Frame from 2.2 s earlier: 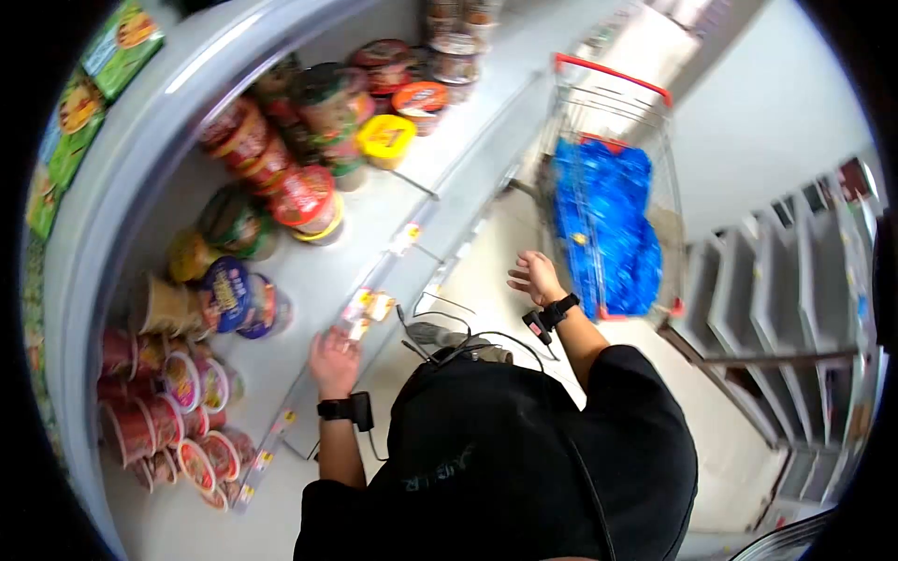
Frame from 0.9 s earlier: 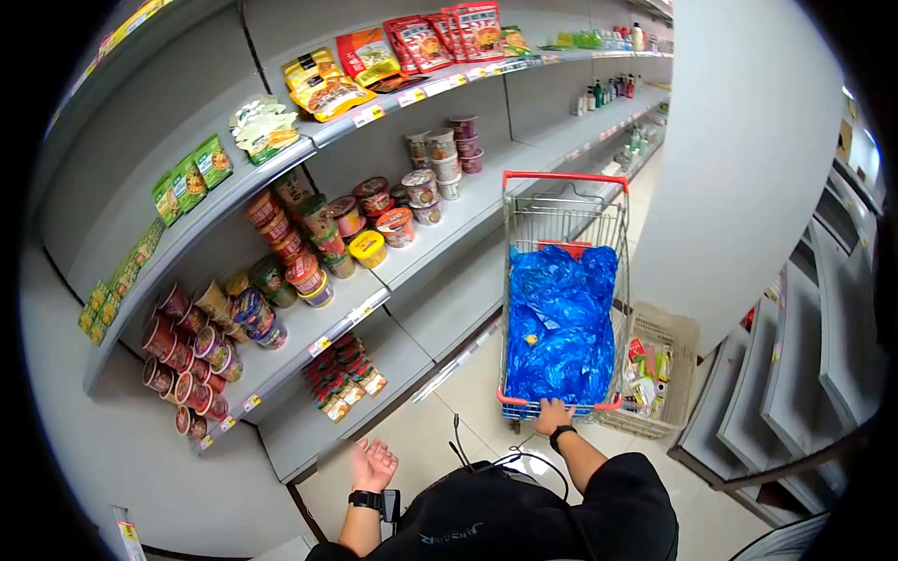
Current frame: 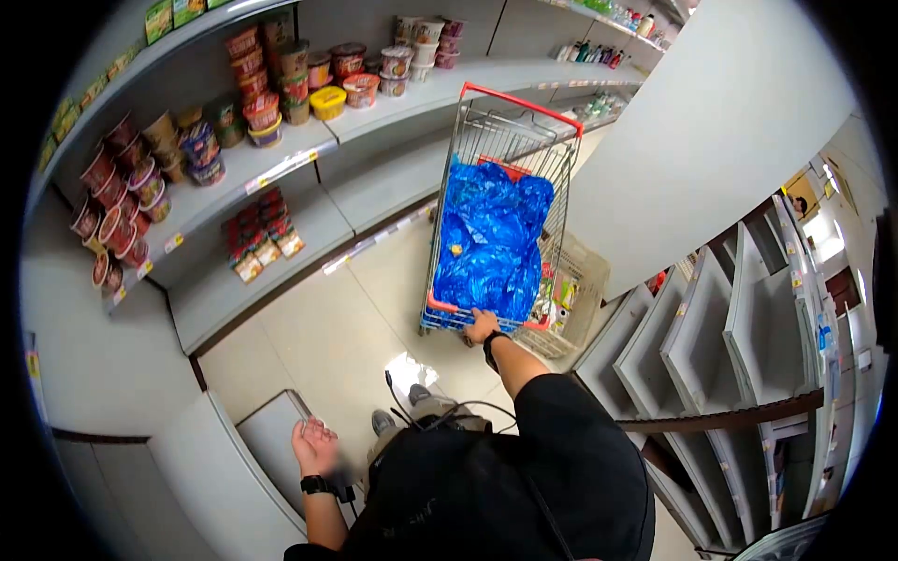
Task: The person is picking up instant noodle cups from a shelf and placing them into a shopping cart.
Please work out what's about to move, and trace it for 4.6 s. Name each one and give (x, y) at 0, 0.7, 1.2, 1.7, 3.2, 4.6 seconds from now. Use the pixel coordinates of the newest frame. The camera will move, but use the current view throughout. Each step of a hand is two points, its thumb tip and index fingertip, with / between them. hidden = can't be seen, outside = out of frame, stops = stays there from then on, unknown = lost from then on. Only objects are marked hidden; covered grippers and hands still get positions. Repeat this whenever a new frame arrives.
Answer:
shopping cart with red handle and blue plastic liner: (495, 224) (496, 263) hidden hidden (295, 163) (295, 163)
left hand: (300, 416)/(312, 417) (407, 542)/(414, 534) outside/(432, 556) outside outside (274, 534)/(284, 529)
right hand: (466, 323)/(472, 309) (458, 339)/(467, 332) (344, 395)/(344, 392) (317, 545)/(317, 538) outside (506, 424)/(504, 424)

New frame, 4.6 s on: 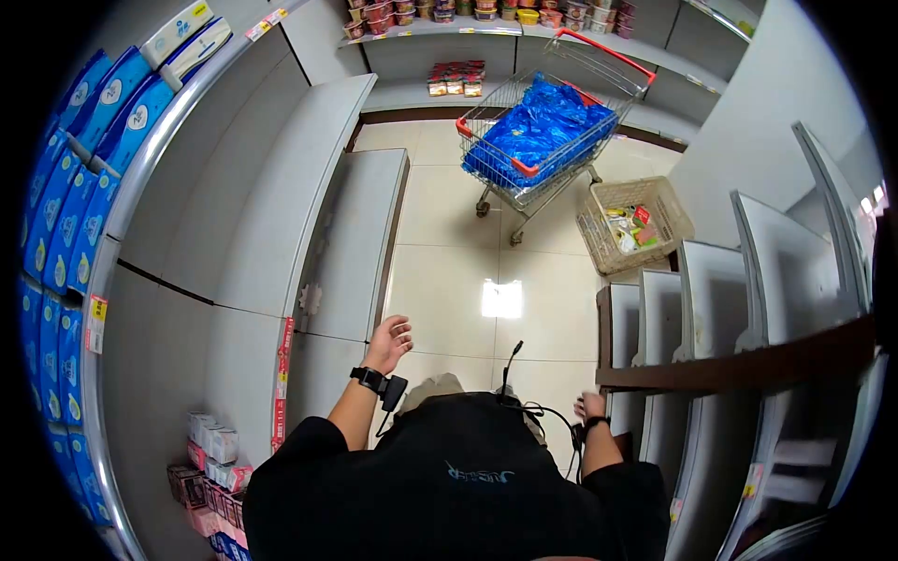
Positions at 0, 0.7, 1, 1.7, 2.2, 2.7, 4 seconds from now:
shopping cart with red handle and blue plastic liner: (540, 126) (540, 126) (548, 125) (551, 130) (558, 139) (575, 113) (575, 113)
left hand: (397, 314)/(405, 318) (340, 195)/(347, 199) (361, 159)/(367, 163) (396, 112)/(401, 116) (400, 69)/(403, 74) (455, 31)/(458, 35) (569, 17)/(569, 19)
right hand: (582, 391)/(580, 391) (481, 185)/(486, 183) (475, 141)/(483, 134) (483, 140)/(486, 148) (508, 155)/(515, 159) (509, 37)/(514, 37) (593, 15)/(600, 15)

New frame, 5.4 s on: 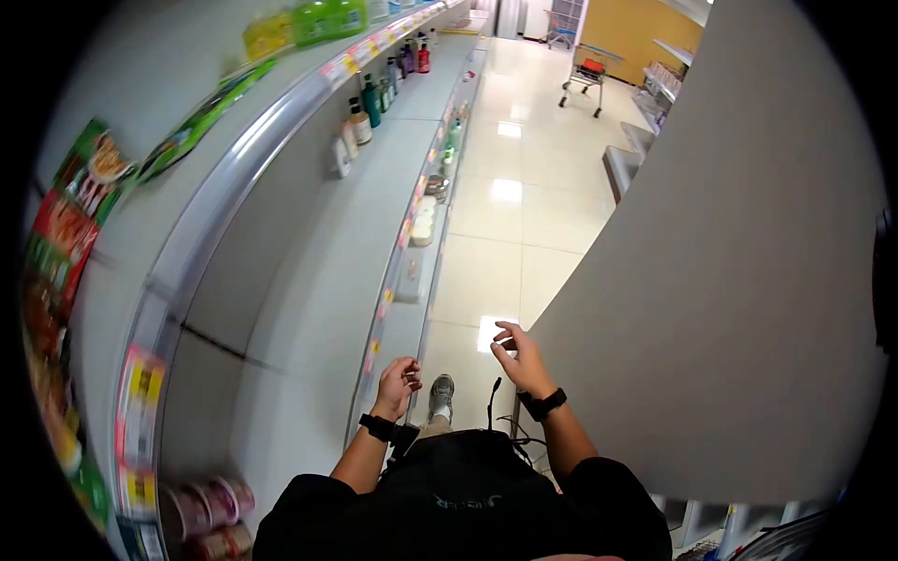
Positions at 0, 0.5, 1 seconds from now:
left hand: (407, 357)/(413, 358) (469, 197)/(472, 200) (485, 137)/(488, 141)
right hand: (495, 343)/(499, 324) (546, 189)/(551, 179) (551, 118)/(554, 113)

